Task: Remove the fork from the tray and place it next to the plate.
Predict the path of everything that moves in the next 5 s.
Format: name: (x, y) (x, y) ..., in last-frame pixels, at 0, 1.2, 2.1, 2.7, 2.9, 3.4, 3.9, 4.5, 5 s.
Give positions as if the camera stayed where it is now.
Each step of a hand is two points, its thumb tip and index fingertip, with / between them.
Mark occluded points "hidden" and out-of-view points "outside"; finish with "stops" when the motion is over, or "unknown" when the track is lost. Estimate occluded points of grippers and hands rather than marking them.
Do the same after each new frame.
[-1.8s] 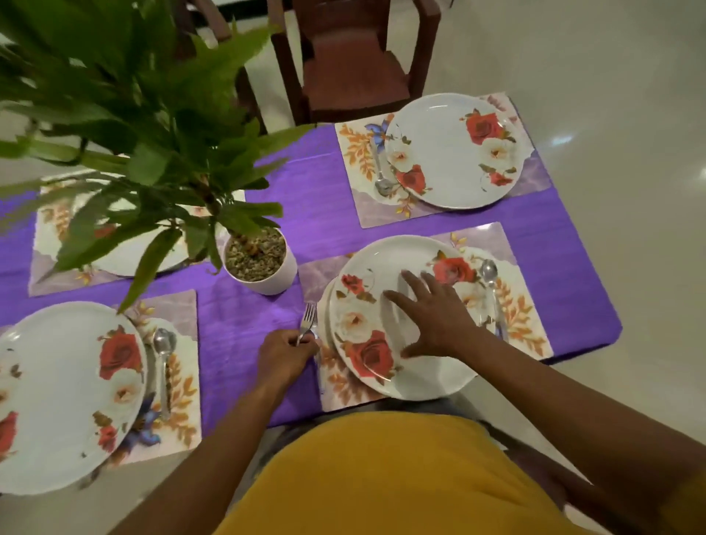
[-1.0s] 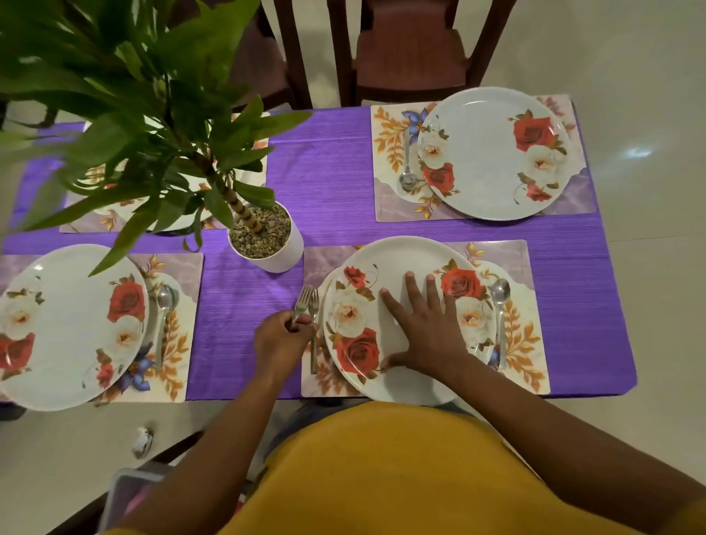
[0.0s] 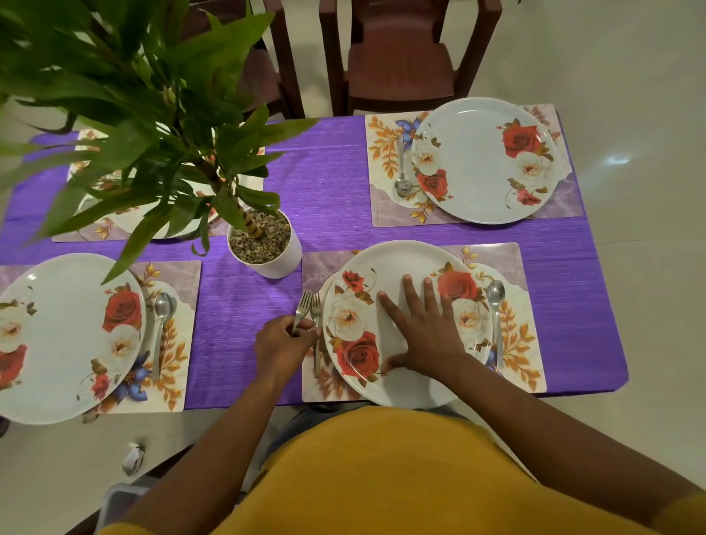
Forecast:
silver fork: (301, 312) (301, 314) (289, 321) (381, 313) (414, 321) (518, 329) outside outside outside
silver fork: (301, 312) (301, 314) (289, 321) (381, 313) (411, 321) (463, 318) (635, 303) outside outside
left hand: (317, 331)/(312, 330) (314, 332)/(310, 331) (301, 327)/(301, 344) (371, 321)/(387, 334) (409, 330)/(419, 343) (469, 321)/(483, 331) (637, 309)/(648, 316) outside outside
right hand: (381, 366)/(386, 289) (378, 363)/(385, 287) (380, 350)/(391, 291) (431, 323)/(429, 320) (435, 317)/(432, 318) (547, 307)/(544, 312) outside outside outside

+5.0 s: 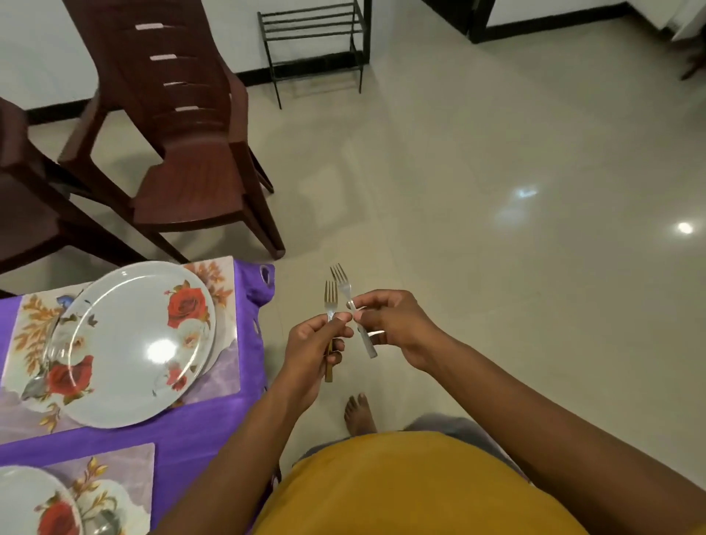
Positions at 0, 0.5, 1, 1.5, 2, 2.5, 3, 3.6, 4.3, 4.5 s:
silver fork: (353, 310) (315, 219) (245, 246) (196, 304) (211, 327) (227, 311) (231, 315) (223, 317) stops
silver fork: (330, 329) (291, 230) (230, 262) (191, 323) (221, 337) (237, 321) (242, 326) (235, 328) stops
left hand: (346, 319)/(351, 320) (303, 216)/(308, 223) (229, 243)/(241, 252) (191, 309)/(195, 307) (208, 327)/(220, 319) (224, 314)/(225, 309) (231, 318)/(233, 308) (223, 325)/(230, 309) stops
right hand: (357, 316)/(352, 307) (316, 218)/(312, 212) (250, 215)/(241, 215) (171, 259)/(146, 263) (156, 306)/(126, 338) (155, 292)/(123, 344) (156, 293)/(124, 344) (159, 292)/(126, 343) (156, 287)/(125, 343) (155, 287)/(126, 341)

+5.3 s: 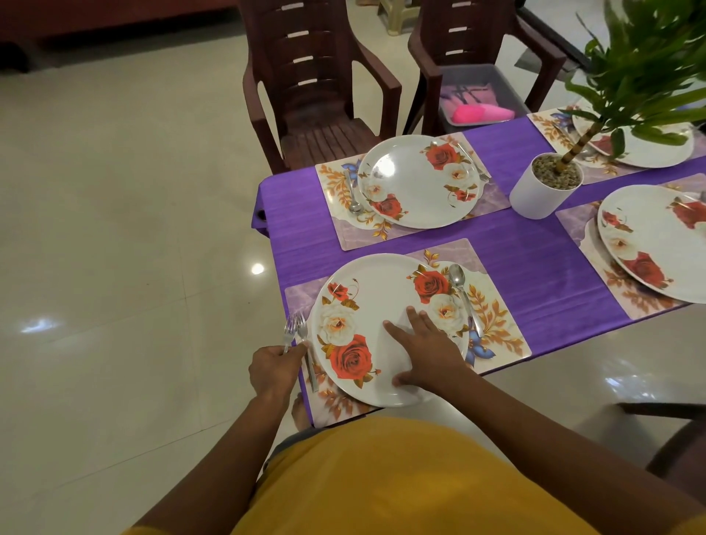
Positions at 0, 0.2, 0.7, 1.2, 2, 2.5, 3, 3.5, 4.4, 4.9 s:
silver fork: (308, 351) (308, 350) (307, 352) (299, 336) (299, 336) (299, 336) (299, 336) (299, 336) (299, 336) hidden
silver fork: (289, 336) (289, 336) (289, 336) (294, 332) (410, 342) (548, 343) (622, 324) (602, 278) (606, 265) (608, 264)
left hand: (304, 340)/(301, 361) (304, 340)/(301, 360) (305, 339)/(302, 361) (302, 341)/(308, 355) (412, 343)/(427, 357) (554, 337)/(552, 339) (628, 320)/(624, 320) (606, 274)/(597, 275) (604, 258)/(602, 266) (604, 256)/(605, 260)
right hand: (390, 377)/(388, 316) (390, 377)/(388, 316) (391, 378)/(389, 317) (381, 351)/(387, 321) (432, 322)/(430, 322) (574, 322)/(574, 322) outside/(705, 336) outside (704, 262)/(679, 235) (700, 270)/(672, 231)

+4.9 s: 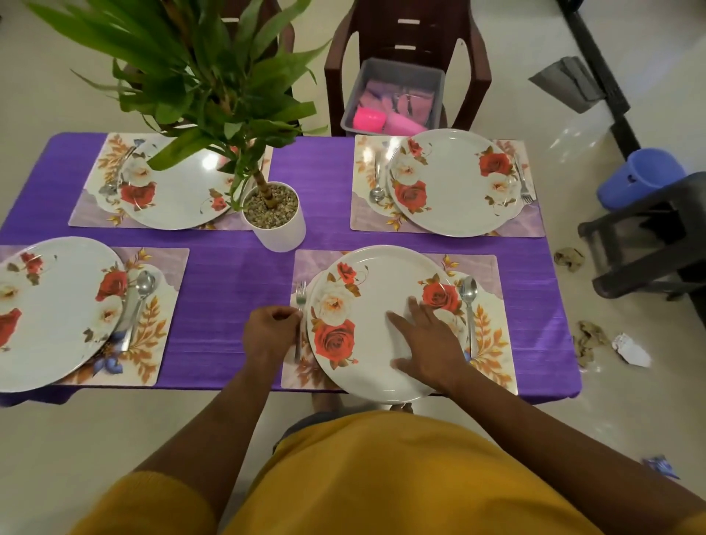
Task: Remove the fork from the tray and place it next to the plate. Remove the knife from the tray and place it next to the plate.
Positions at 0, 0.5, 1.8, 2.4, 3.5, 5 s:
left hand: (298, 310)/(299, 315) (310, 308)/(307, 313) (309, 316)/(305, 313) (344, 326)/(348, 319) (576, 346)/(592, 346) (588, 112)/(592, 111)
right hand: (389, 359)/(391, 308) (390, 359)/(390, 308) (390, 361)/(392, 311) (428, 337)/(425, 324) (647, 367)/(643, 364) (620, 105)/(614, 106)

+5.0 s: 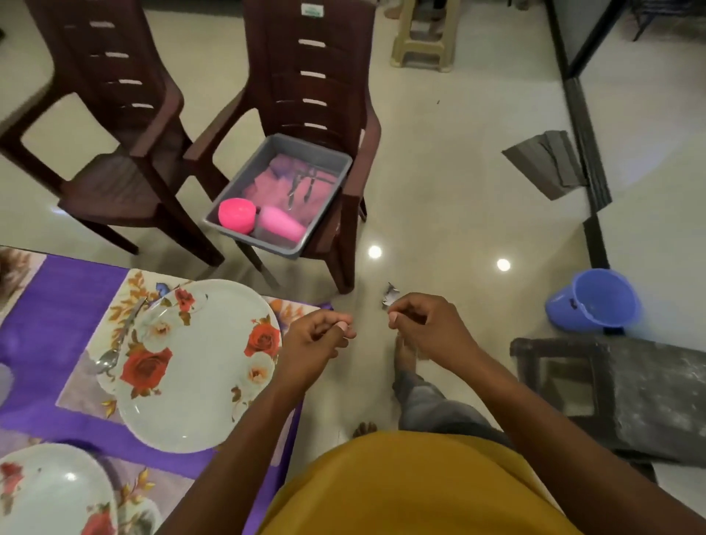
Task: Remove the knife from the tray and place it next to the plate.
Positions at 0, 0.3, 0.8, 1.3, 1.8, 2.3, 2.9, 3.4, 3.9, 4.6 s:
bunch of silver table knives: (304, 184) (304, 184) (304, 184) (304, 184) (304, 184) (304, 184) (292, 183) (293, 192) (295, 194) (308, 192)
left hand: (339, 322)/(348, 319) (330, 253)/(339, 249) (309, 196)/(318, 191) (290, 155)/(296, 148) (287, 158)/(291, 152) (296, 180)/(297, 174) (299, 186)/(298, 179) (304, 192)/(304, 188) stops
right hand: (391, 316)/(388, 313) (383, 227)/(376, 221) (357, 156)/(352, 155) (317, 120)/(314, 121) (311, 142)/(309, 145) (309, 172)/(310, 172) (295, 173)/(293, 176) (296, 182)/(292, 183) (299, 183)/(295, 183) (310, 179)/(309, 184)

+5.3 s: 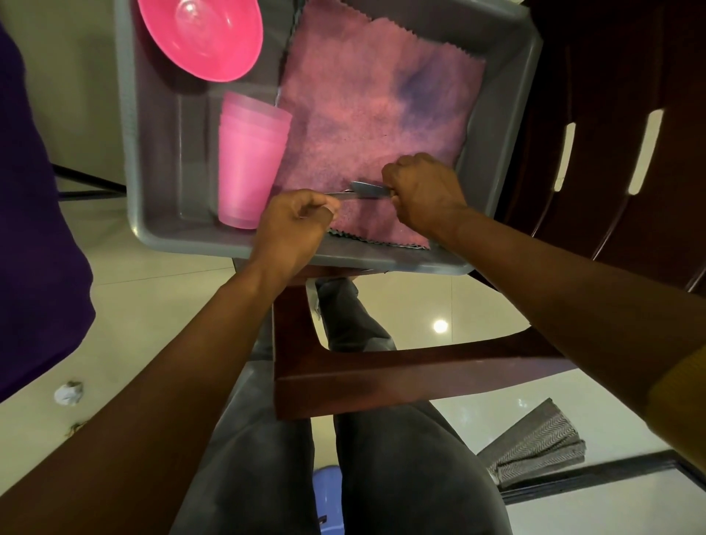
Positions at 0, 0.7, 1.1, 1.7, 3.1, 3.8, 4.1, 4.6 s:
bunch of silver table knives: (370, 191) (394, 140) (200, 42) hidden hidden hidden hidden hidden
left hand: (333, 203)/(345, 200) (323, 183)/(330, 172) unknown
right hand: (404, 190)/(394, 177) (409, 168)/(430, 172) (141, 88)/(125, 20) unknown

